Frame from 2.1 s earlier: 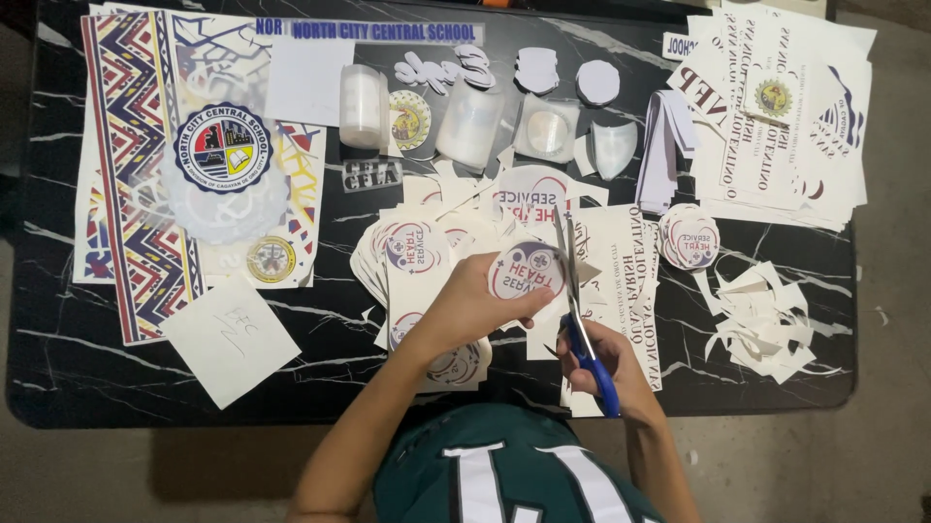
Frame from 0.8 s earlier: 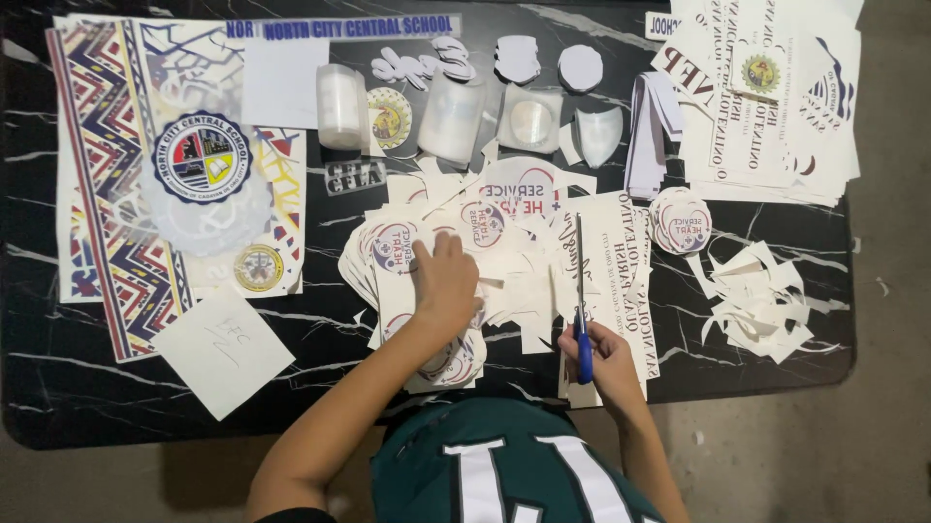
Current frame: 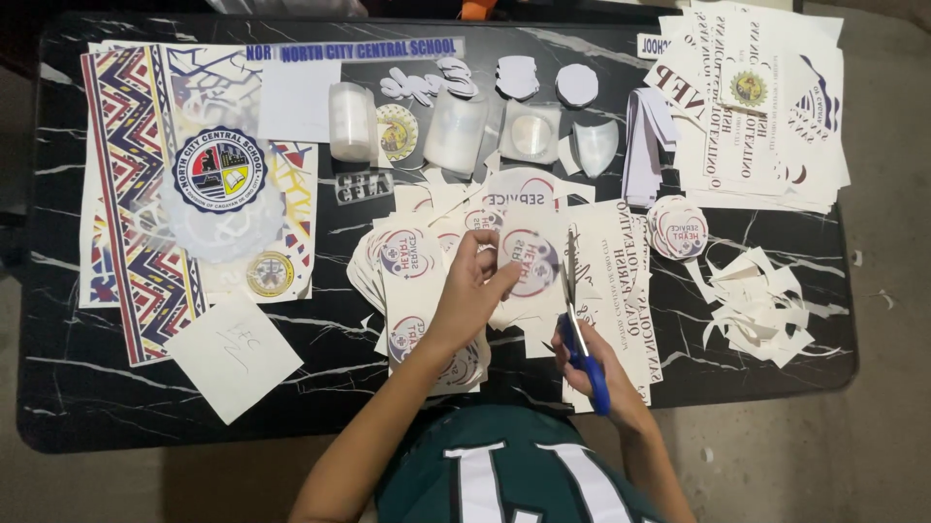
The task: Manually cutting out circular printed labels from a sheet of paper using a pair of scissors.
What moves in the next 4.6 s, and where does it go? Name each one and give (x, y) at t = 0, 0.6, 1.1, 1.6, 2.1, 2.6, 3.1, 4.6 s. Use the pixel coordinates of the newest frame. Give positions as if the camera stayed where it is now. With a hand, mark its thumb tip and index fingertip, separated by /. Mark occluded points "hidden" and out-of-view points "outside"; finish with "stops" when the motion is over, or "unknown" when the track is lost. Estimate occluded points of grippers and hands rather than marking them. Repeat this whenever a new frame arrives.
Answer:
round Heart Service label: (527, 264) (532, 271) (529, 271) (530, 272) (529, 273) (518, 266) (513, 265) (516, 288)
left hand: (517, 268)/(504, 247) (522, 275)/(513, 243) (522, 276)/(512, 245) (522, 275)/(511, 244) (522, 276)/(514, 246) (519, 266)/(503, 235) (532, 261)/(502, 225) (523, 305)/(529, 212)
right hand: (565, 375)/(554, 340) (582, 381)/(557, 339) (584, 382)/(557, 341) (576, 382)/(555, 340) (575, 375)/(557, 343) (560, 374)/(555, 349) (557, 377)/(551, 349) (558, 394)/(556, 361)

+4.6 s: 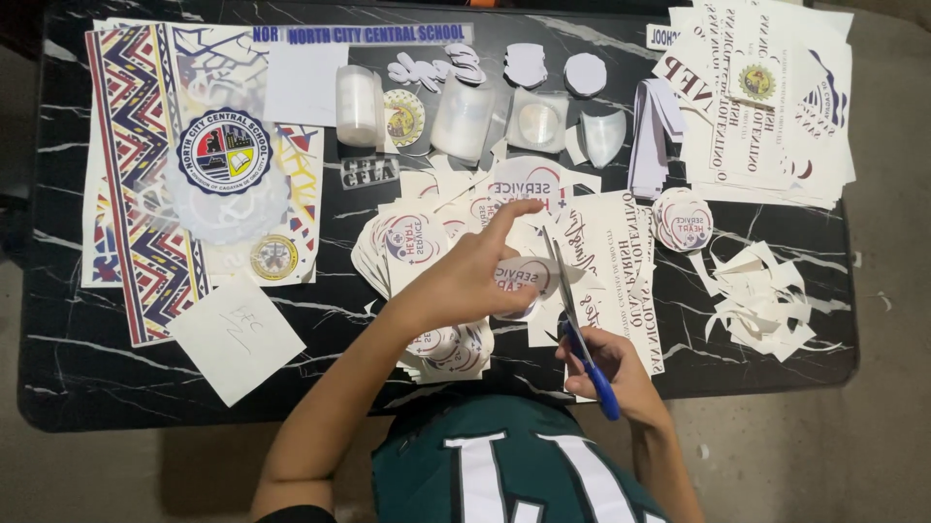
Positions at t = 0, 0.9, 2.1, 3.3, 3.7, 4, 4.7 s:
blue-handled scissors: (572, 323) (580, 306) (572, 308) (537, 336) (539, 339) (549, 356) (560, 352)
round Heart Service label: (524, 280) (490, 218) (480, 220) stops
round Heart Service label: (413, 328) (413, 328) (419, 334) (404, 336) (430, 352) (468, 343) (484, 326)
round Heart Service label: (412, 238) (412, 238) (411, 245) (418, 243) (463, 243) (522, 246) (563, 266)
left hand: (531, 298)/(538, 205) (485, 238)/(493, 217) (418, 291)/(373, 258) (381, 269)/(375, 261) (419, 267)/(416, 256) (471, 263)/(471, 253) (507, 272)/(519, 260)
right hand: (563, 388)/(561, 356) (565, 351)/(566, 343) (555, 344)/(558, 337) (530, 386)/(534, 364) (544, 398)/(540, 364) (563, 417)/(546, 373) (570, 407)/(558, 377)

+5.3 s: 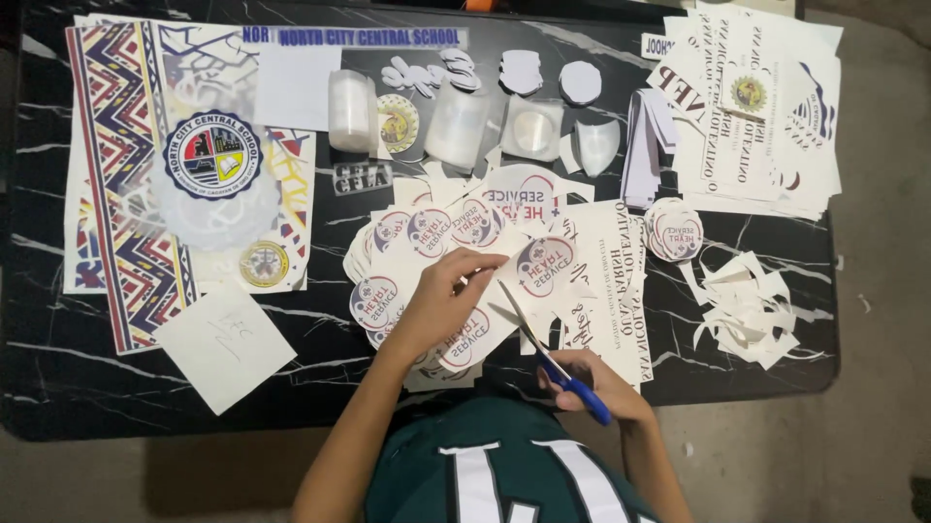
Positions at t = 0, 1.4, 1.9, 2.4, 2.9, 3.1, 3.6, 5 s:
blue-handled scissors: (541, 350) (552, 322) (573, 320) (569, 327) (568, 324) (568, 324) (558, 320) (558, 332)
round Heart Service label: (464, 337) (479, 322) (515, 281) (540, 290) (547, 291) (549, 293) (539, 276) (541, 305)
round Heart Service label: (547, 267) (491, 283) stops
left hand: (489, 275)/(503, 261) (471, 341)/(468, 298) (486, 271)/(482, 264) (506, 278)/(500, 263) (511, 280)/(504, 267) (511, 281)/(504, 268) (507, 253)/(506, 245) (535, 298)/(528, 240)
right hand: (559, 408)/(543, 384) (547, 371)/(550, 363) (564, 375)/(557, 341) (581, 388)/(554, 353) (580, 385)/(552, 351) (581, 386)/(559, 361) (558, 383)/(554, 359) (556, 392)/(562, 377)

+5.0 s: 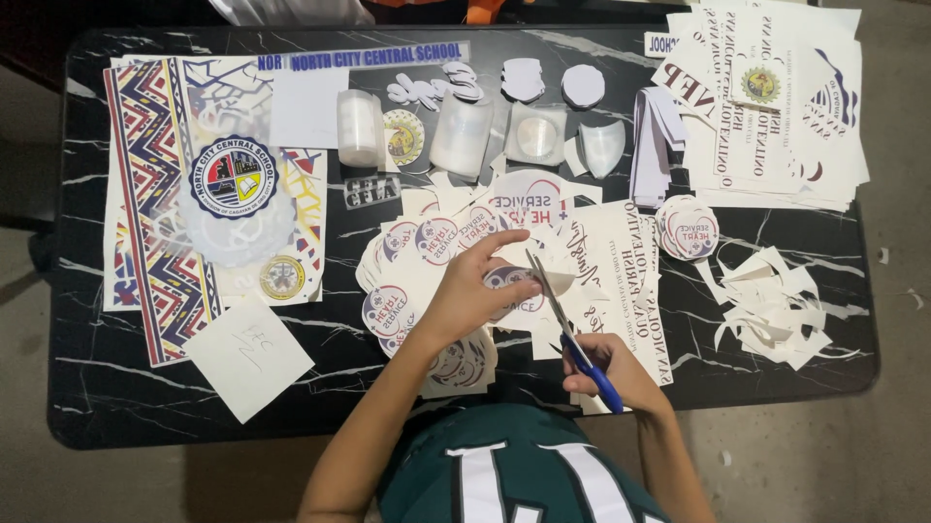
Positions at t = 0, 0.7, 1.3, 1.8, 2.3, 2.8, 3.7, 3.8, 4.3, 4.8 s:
blue-handled scissors: (566, 330) (585, 312) (583, 310) (569, 316) (563, 316) (570, 315) (569, 312) stops
round Heart Service label: (514, 289) (463, 222) (473, 202) stops
round Heart Service label: (496, 282) (496, 282) (496, 282) (485, 284) (483, 276) (491, 262) (540, 252) (541, 253) stops
left hand: (535, 293)/(528, 238) (463, 218)/(462, 193) (476, 245)/(476, 218) (481, 297)/(477, 247) (478, 299)/(498, 247) (495, 280)/(492, 268) (533, 251)/(520, 237) (535, 253)/(522, 239) (541, 262)/(525, 246) (535, 262)/(520, 249)
right hand: (564, 389)/(572, 375) (568, 350)/(578, 355) (568, 348)/(575, 355) (554, 350)/(563, 354) (549, 354)/(555, 356) (556, 352)/(560, 351) (565, 352)/(549, 335) (564, 351)/(548, 335) (568, 348)/(550, 335) (561, 345)/(553, 343)

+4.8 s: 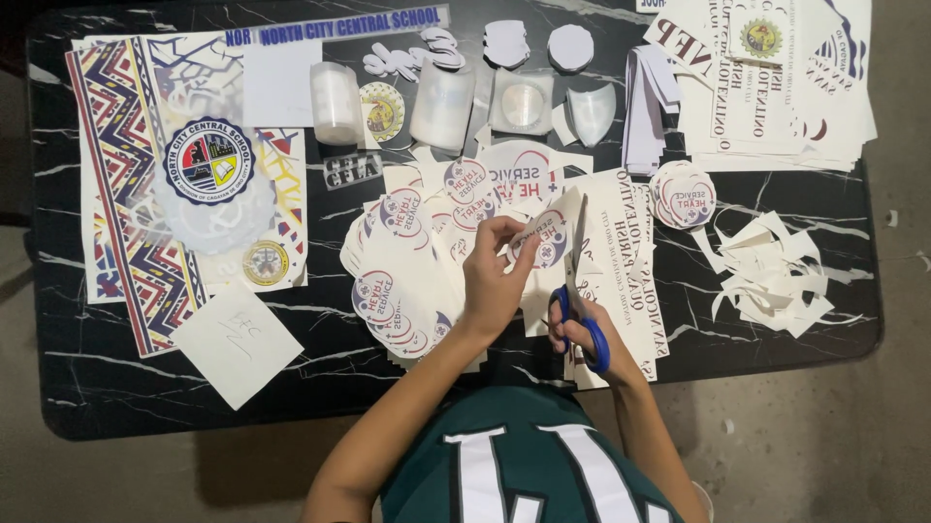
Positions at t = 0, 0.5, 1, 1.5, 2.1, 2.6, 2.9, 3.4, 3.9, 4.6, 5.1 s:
blue-handled scissors: (570, 288) (566, 287) (561, 290) (562, 297) (559, 300) (556, 305) (555, 303) (533, 307) stops
round Heart Service label: (541, 240) (530, 237) (518, 243) (512, 250) (501, 262) (497, 259) (487, 244) (473, 190) (472, 205) (460, 193) (502, 189)
left hand: (535, 242)/(519, 227) (531, 240)/(501, 212) (532, 230)/(496, 203) (533, 246)/(506, 199) (525, 261)/(511, 199) (518, 269)/(515, 195) (501, 255)/(510, 197) (472, 188)/(479, 174) (469, 241)/(476, 182) (474, 201)/(463, 185) (491, 190)/(484, 176)
right hand: (563, 326)/(555, 323) (551, 324)/(558, 330) (548, 332)/(557, 335) (545, 335)/(559, 338) (545, 347)/(560, 341) (545, 354)/(557, 347) (543, 352)/(559, 345) (535, 355)/(552, 338) (518, 296)/(537, 290) (483, 219)/(489, 215) (528, 187)/(529, 172)

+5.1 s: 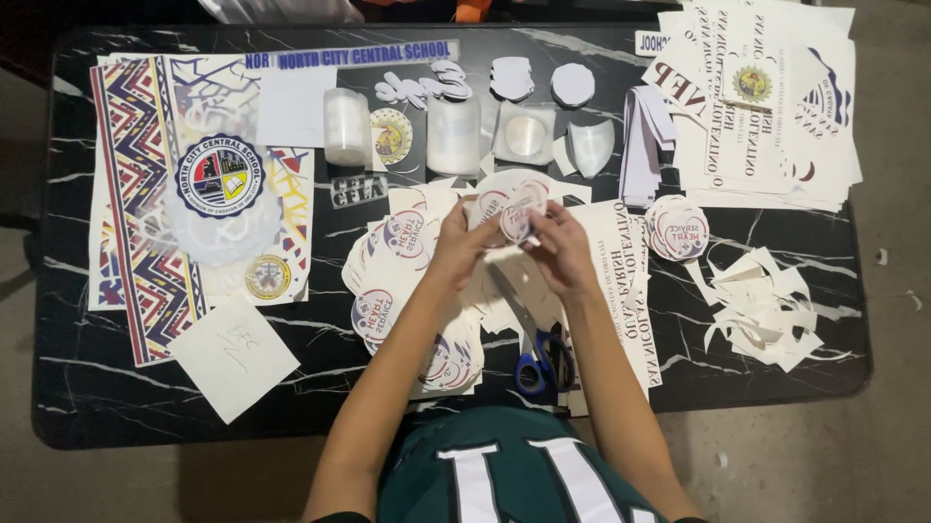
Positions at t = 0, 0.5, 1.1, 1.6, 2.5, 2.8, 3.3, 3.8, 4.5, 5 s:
blue-handled scissors: (529, 325) (529, 325) (529, 325) (529, 325) (529, 325) (537, 336) (546, 322) (542, 316) (560, 317) (559, 320)
round Heart Service label: (509, 215) (515, 221) (520, 233) (637, 267) hidden hidden hidden hidden hidden hidden
paper strip with two round labels: (391, 275) (391, 275) (391, 275) (391, 275) (391, 275) (391, 275) (406, 280) (416, 272) (535, 264) (535, 264)
left hand: (497, 216)/(491, 202) (487, 236)/(477, 210) (514, 245)/(492, 202) (625, 267)/(620, 235) (629, 287)/(647, 256) (468, 315)/(466, 292) (406, 294)/(374, 272) (408, 279)/(400, 267) (514, 265)/(517, 249) (521, 267)/(506, 242)
right hand: (534, 214)/(534, 199) (528, 224)/(530, 213) (544, 237)/(544, 218) (659, 269)/(676, 254) (624, 317)/(627, 311) (547, 380)/(567, 358) (554, 364)/(565, 347) (544, 369)/(555, 341) (591, 375)/(557, 340) (575, 370)/(568, 348)

